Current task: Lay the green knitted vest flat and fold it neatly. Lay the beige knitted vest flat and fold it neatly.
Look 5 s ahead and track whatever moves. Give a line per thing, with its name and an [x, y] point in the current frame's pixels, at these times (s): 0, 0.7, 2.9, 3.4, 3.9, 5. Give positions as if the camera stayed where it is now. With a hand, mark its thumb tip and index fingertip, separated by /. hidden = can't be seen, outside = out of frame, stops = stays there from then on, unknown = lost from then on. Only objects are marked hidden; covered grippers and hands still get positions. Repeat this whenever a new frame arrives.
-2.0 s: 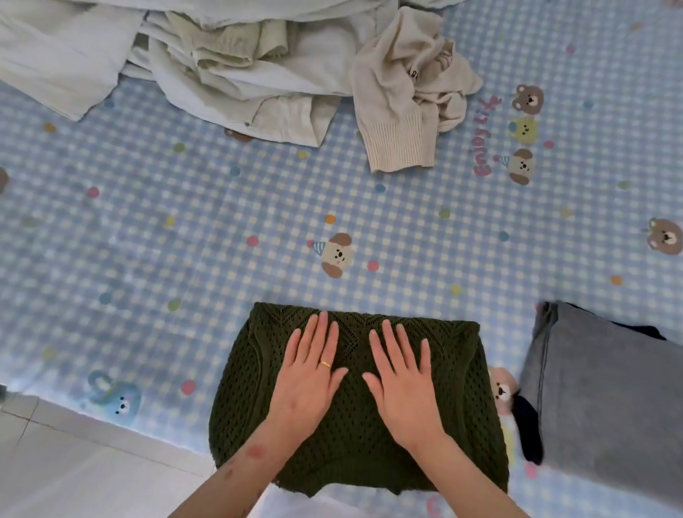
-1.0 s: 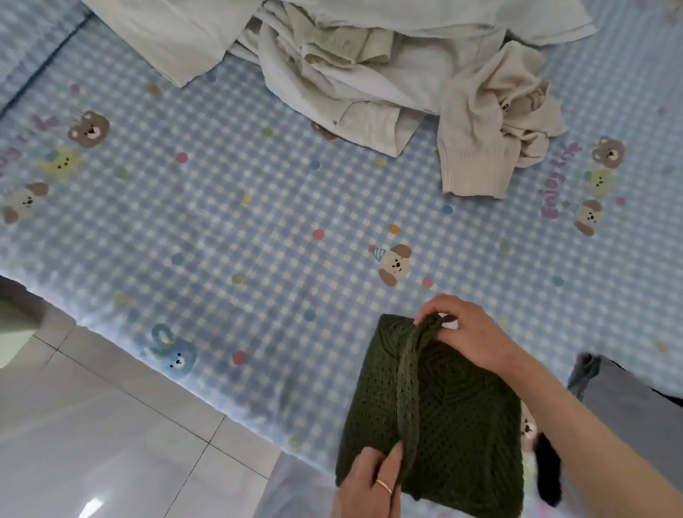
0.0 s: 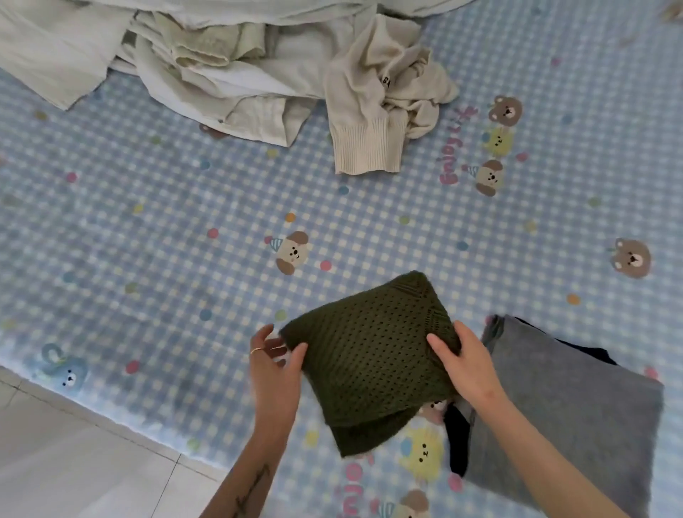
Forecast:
green knitted vest: [368, 358] [533, 393] hidden [557, 419] stops
beige knitted vest: [382, 94] [382, 94] hidden [289, 248] [305, 214] [337, 201]
left hand: [307, 344]/[281, 329] [464, 357]/[451, 337] unknown
right hand: [428, 332]/[435, 333] [633, 402]/[623, 397] unknown

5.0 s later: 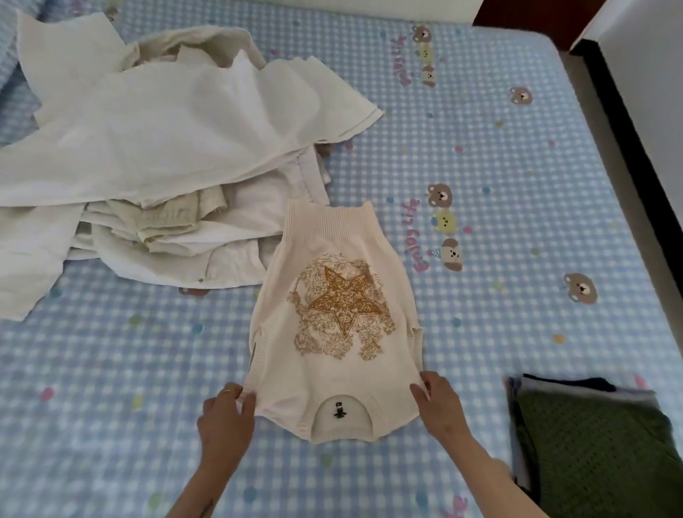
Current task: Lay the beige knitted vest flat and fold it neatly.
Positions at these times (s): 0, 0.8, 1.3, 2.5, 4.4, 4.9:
beige knitted vest: [336, 318] [336, 345] [340, 353] [347, 321] [343, 347] [356, 379]
left hand: [249, 394]/[245, 400] outside/[291, 482] [322, 487]/[316, 445] [264, 247]/[265, 241] [270, 426]/[285, 416] [254, 436]/[270, 428]
right hand: [413, 385]/[416, 380] [440, 413]/[448, 424] [443, 362]/[444, 369] [408, 237]/[414, 238] [443, 433]/[409, 403] [447, 454]/[430, 432]

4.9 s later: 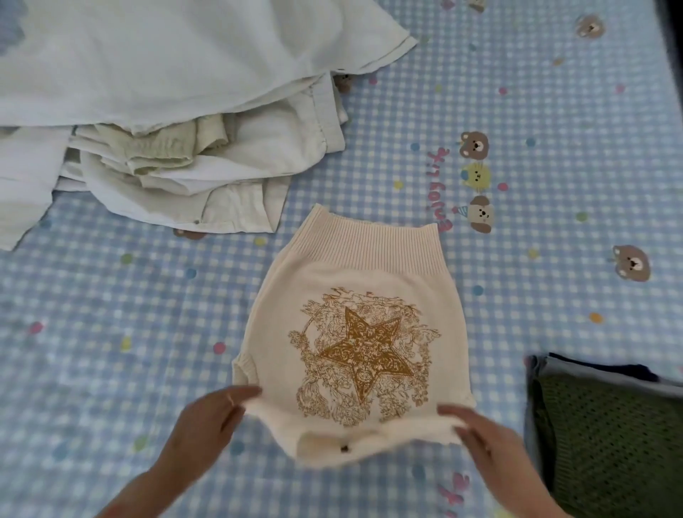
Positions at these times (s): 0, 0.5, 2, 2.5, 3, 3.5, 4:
beige knitted vest: [357, 342] [364, 280] [346, 280] [404, 281] [422, 300] [422, 310] [591, 384]
left hand: [242, 391]/[260, 384] [288, 213]/[284, 220] [271, 303]/[263, 297] [443, 329]/[461, 348] [418, 310]/[394, 287] [391, 328]/[346, 326] [526, 356]/[497, 329]
right hand: [452, 431]/[436, 406] [463, 244]/[456, 248] [301, 227]/[292, 222] [438, 241]/[418, 238] [403, 258]/[395, 231] [447, 251]/[458, 236] [667, 374]/[675, 372]

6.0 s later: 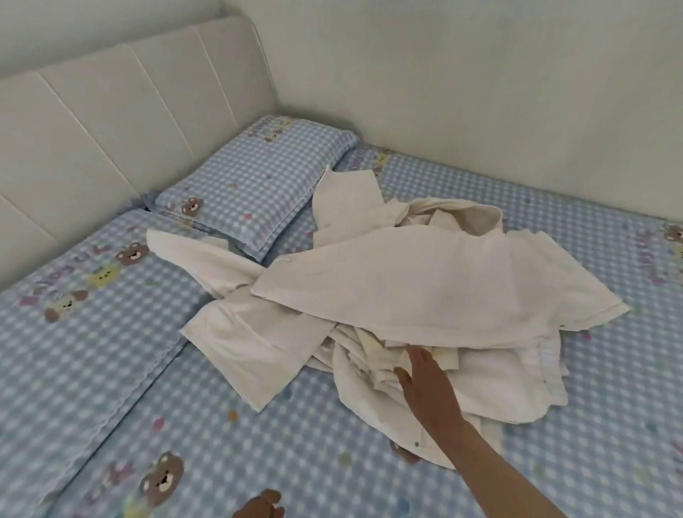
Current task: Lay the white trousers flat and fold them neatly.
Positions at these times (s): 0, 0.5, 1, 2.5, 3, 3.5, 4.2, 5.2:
white trousers: [432, 286] [427, 322] [414, 415] hidden hidden outside [260, 495] [378, 509]

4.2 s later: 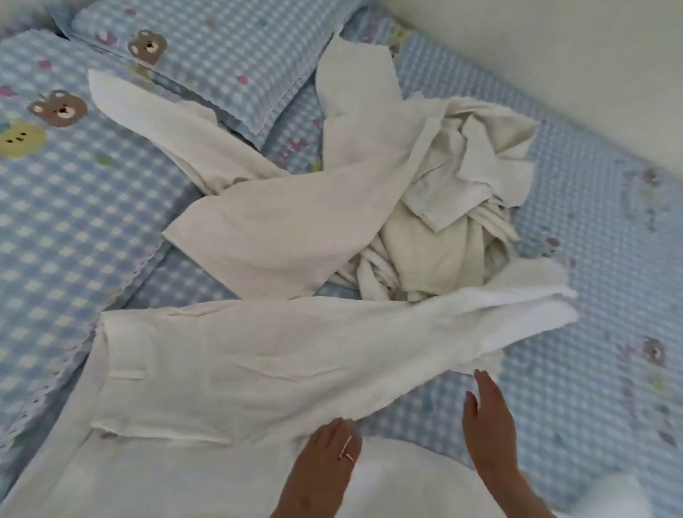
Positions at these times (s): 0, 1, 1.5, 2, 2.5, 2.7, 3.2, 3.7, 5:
white trousers: [299, 411] [424, 415] [390, 464] outside outside outside outside outside [334, 422]
left hand: [347, 455]/[350, 452] [425, 450]/[431, 427] unknown
right hand: [468, 398]/[477, 373] [618, 443]/[624, 415] outside outside outside/[548, 514] outside outside/[578, 516] outside [388, 309]/[387, 297]

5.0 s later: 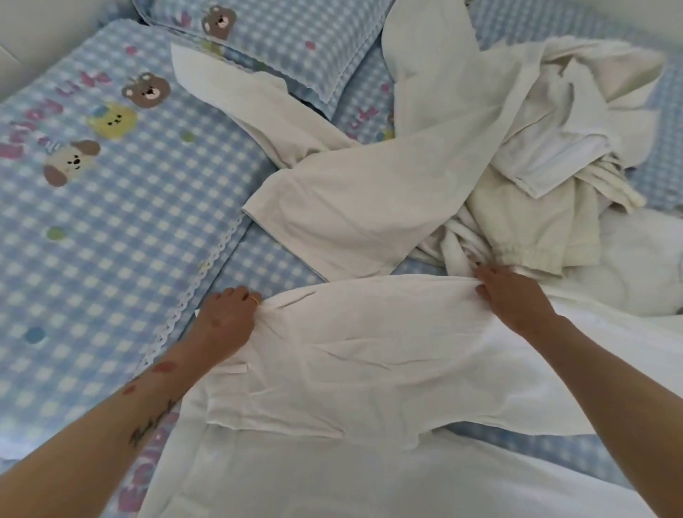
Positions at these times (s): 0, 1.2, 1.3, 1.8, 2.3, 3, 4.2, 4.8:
white trousers: [427, 406] outside outside outside outside outside outside outside
left hand: [249, 306]/[259, 290] outside outside outside/[447, 491] outside outside [535, 471]/[523, 438] outside/[356, 469]
right hand: [483, 286]/[480, 273] outside outside outside outside outside outside outside/[429, 510]

